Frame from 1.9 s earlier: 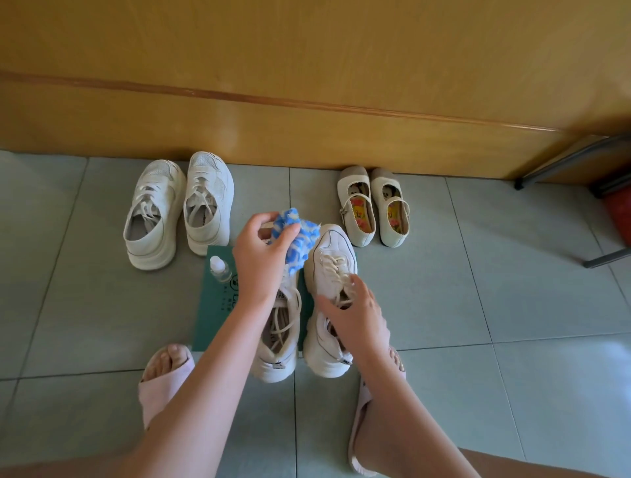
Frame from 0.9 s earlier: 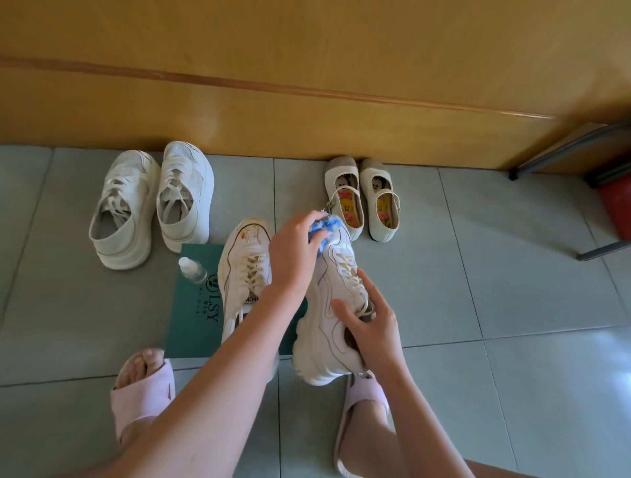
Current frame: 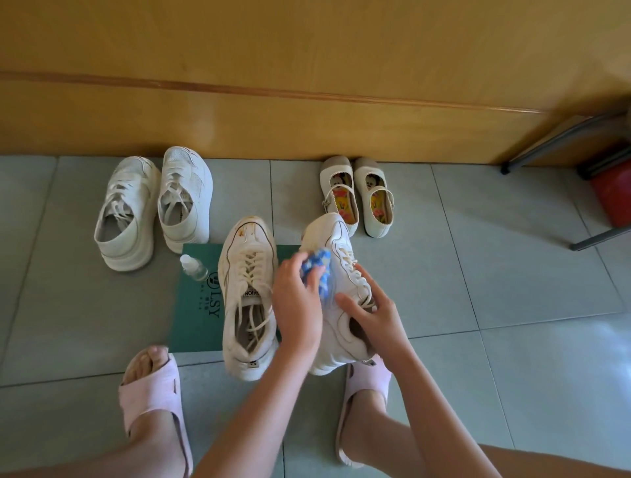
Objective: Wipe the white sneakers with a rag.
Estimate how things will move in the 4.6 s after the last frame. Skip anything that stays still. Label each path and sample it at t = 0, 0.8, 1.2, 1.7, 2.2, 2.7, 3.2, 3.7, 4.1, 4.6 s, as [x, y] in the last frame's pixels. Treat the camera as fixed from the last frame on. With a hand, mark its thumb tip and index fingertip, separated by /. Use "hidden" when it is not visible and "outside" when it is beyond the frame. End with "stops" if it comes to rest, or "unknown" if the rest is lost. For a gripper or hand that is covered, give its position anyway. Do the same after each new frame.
blue and white rag: [318, 270] [340, 224] [330, 249] [335, 275] [330, 308] [320, 350] [288, 331] [273, 288] [272, 279] [306, 246]
white sneaker with dark piping: [335, 294] [334, 301] [333, 293] [331, 292] [332, 289] [326, 289] [312, 293] stops
left hand: [318, 262]/[309, 250] [339, 223]/[341, 209] [330, 252]/[322, 235] [339, 281]/[334, 267] [333, 319]/[327, 301] [327, 354]/[320, 338] [291, 324]/[284, 313] [265, 274]/[266, 269] [256, 265]/[259, 260] [283, 274]/[228, 251]
right hand: [337, 296]/[351, 263] [335, 297]/[351, 263] [334, 296]/[347, 264] [349, 291]/[350, 266] [348, 290]/[346, 273] [341, 286]/[346, 264] [319, 282]/[327, 261] [295, 271]/[293, 249] [275, 270]/[272, 264] [308, 235]/[310, 237]

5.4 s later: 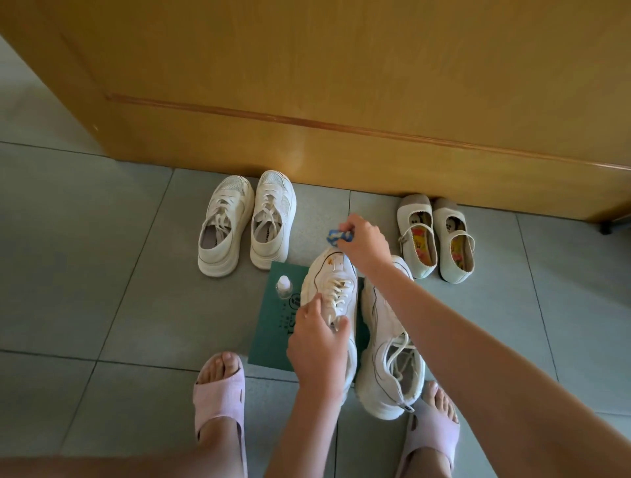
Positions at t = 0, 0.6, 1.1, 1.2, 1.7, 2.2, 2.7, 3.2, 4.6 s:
blue and white rag: [341, 237] [335, 258] [358, 236] [343, 237] [344, 257] [339, 242] [314, 270] [332, 247] [336, 256]
right hand: [341, 242]/[342, 234] [335, 266]/[326, 257] [360, 227]/[354, 220] [341, 234]/[338, 228] [339, 261]/[331, 250] [334, 244]/[338, 247] [308, 269]/[308, 268] [326, 245]/[327, 250] [332, 261]/[328, 255]

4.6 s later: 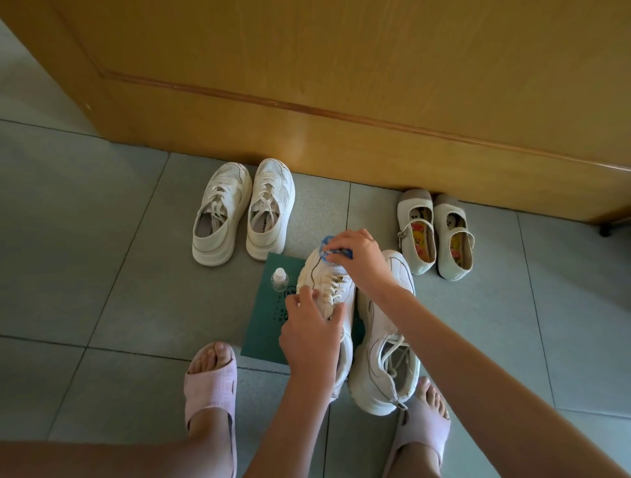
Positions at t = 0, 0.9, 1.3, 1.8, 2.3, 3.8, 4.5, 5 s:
blue and white rag: [334, 249] [324, 256] [369, 241] [351, 248] [365, 274] [361, 288] [348, 268] [347, 286]
left hand: [340, 298]/[317, 291] [336, 295]/[315, 290] [340, 295]/[317, 291] [335, 293]/[316, 291] [327, 296]/[311, 296] [314, 298]/[304, 295] stops
right hand: [330, 254]/[326, 248] [330, 267]/[326, 264] [367, 240]/[364, 234] [351, 247]/[346, 236] [360, 268]/[354, 260] [371, 280]/[365, 278] [340, 259]/[347, 247] [348, 272]/[343, 268]

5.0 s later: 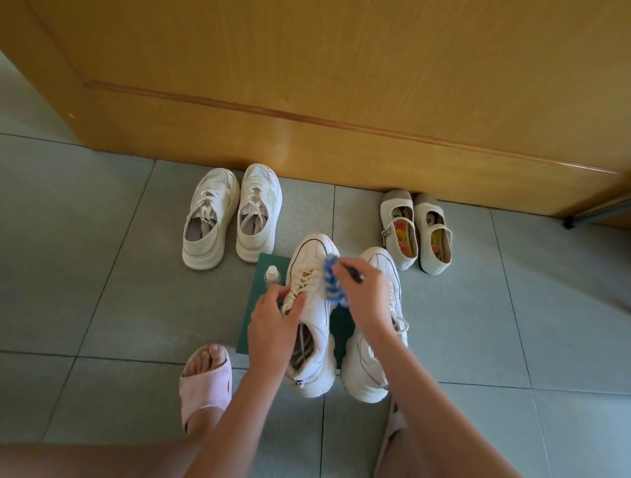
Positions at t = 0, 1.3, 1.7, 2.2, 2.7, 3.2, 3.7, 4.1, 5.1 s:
blue and white rag: [336, 280] [308, 252] [300, 272] [301, 260] [324, 239] [323, 261] [334, 236] [335, 247] [311, 327]
left hand: [305, 293]/[293, 291] [325, 289]/[303, 287] [324, 290]/[304, 288] [324, 290]/[303, 288] [324, 290]/[304, 289] [323, 291]/[306, 289] [322, 291]/[303, 288] [315, 293]/[301, 291] [292, 291]/[286, 295]
right hand: [337, 267]/[332, 263] [303, 252]/[299, 253] [297, 277]/[291, 277] [299, 264]/[294, 262] [323, 240]/[316, 239] [317, 264]/[310, 259] [328, 232]/[323, 223] [330, 244]/[327, 235] [305, 331]/[301, 320]

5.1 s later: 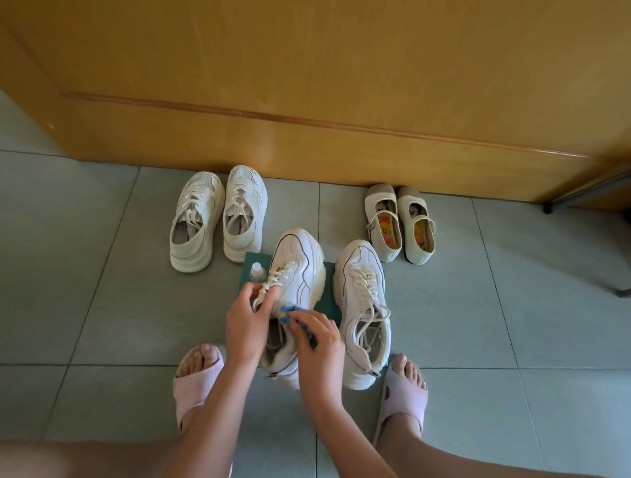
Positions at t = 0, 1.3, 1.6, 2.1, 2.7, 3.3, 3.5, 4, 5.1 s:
blue and white rag: [296, 319] [291, 401] [329, 340] [313, 308] [256, 314] [295, 230] [313, 224] [313, 253] [291, 306]
white sneaker with dark piping: [293, 303] [299, 305] [303, 308] [301, 312] [297, 311] [303, 309] [308, 310] [313, 309] [303, 310]
left hand: [276, 285]/[271, 290] [290, 285]/[281, 293] [304, 285]/[291, 291] [289, 281]/[299, 277] [261, 298]/[256, 288] [298, 228]/[297, 214] [311, 223]/[313, 210] [311, 253]/[310, 248] [289, 298]/[285, 295]
right hand: [291, 323]/[285, 313] [292, 393]/[291, 379] [333, 334]/[334, 324] [320, 299]/[331, 281] [284, 298]/[315, 267] [292, 308]/[318, 266] [301, 311]/[319, 267] [307, 310]/[324, 269] [306, 301]/[317, 270]

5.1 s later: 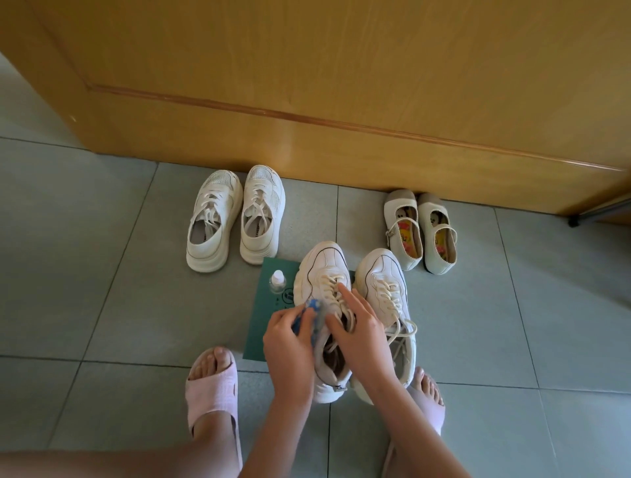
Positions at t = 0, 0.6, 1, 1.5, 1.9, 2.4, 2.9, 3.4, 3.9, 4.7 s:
blue and white rag: [312, 315] [316, 312] [308, 348] [306, 387] [292, 368] [334, 232] [325, 246] [322, 278] [329, 240] [318, 287]
left hand: [311, 308]/[306, 303] [315, 305]/[312, 298] [311, 339]/[312, 332] [309, 369]/[313, 367] [295, 350]/[294, 344] [329, 230]/[330, 222] [320, 244]/[320, 239] [316, 277]/[316, 272] [324, 240]/[324, 232] [316, 293]/[311, 283]
right hand: [329, 312]/[340, 279] [328, 310]/[336, 277] [327, 312]/[336, 278] [327, 311]/[335, 279] [326, 313]/[336, 279] [329, 311]/[336, 278] [328, 299]/[345, 271] [329, 297]/[344, 271] [330, 303]/[344, 272] [329, 303]/[344, 274]

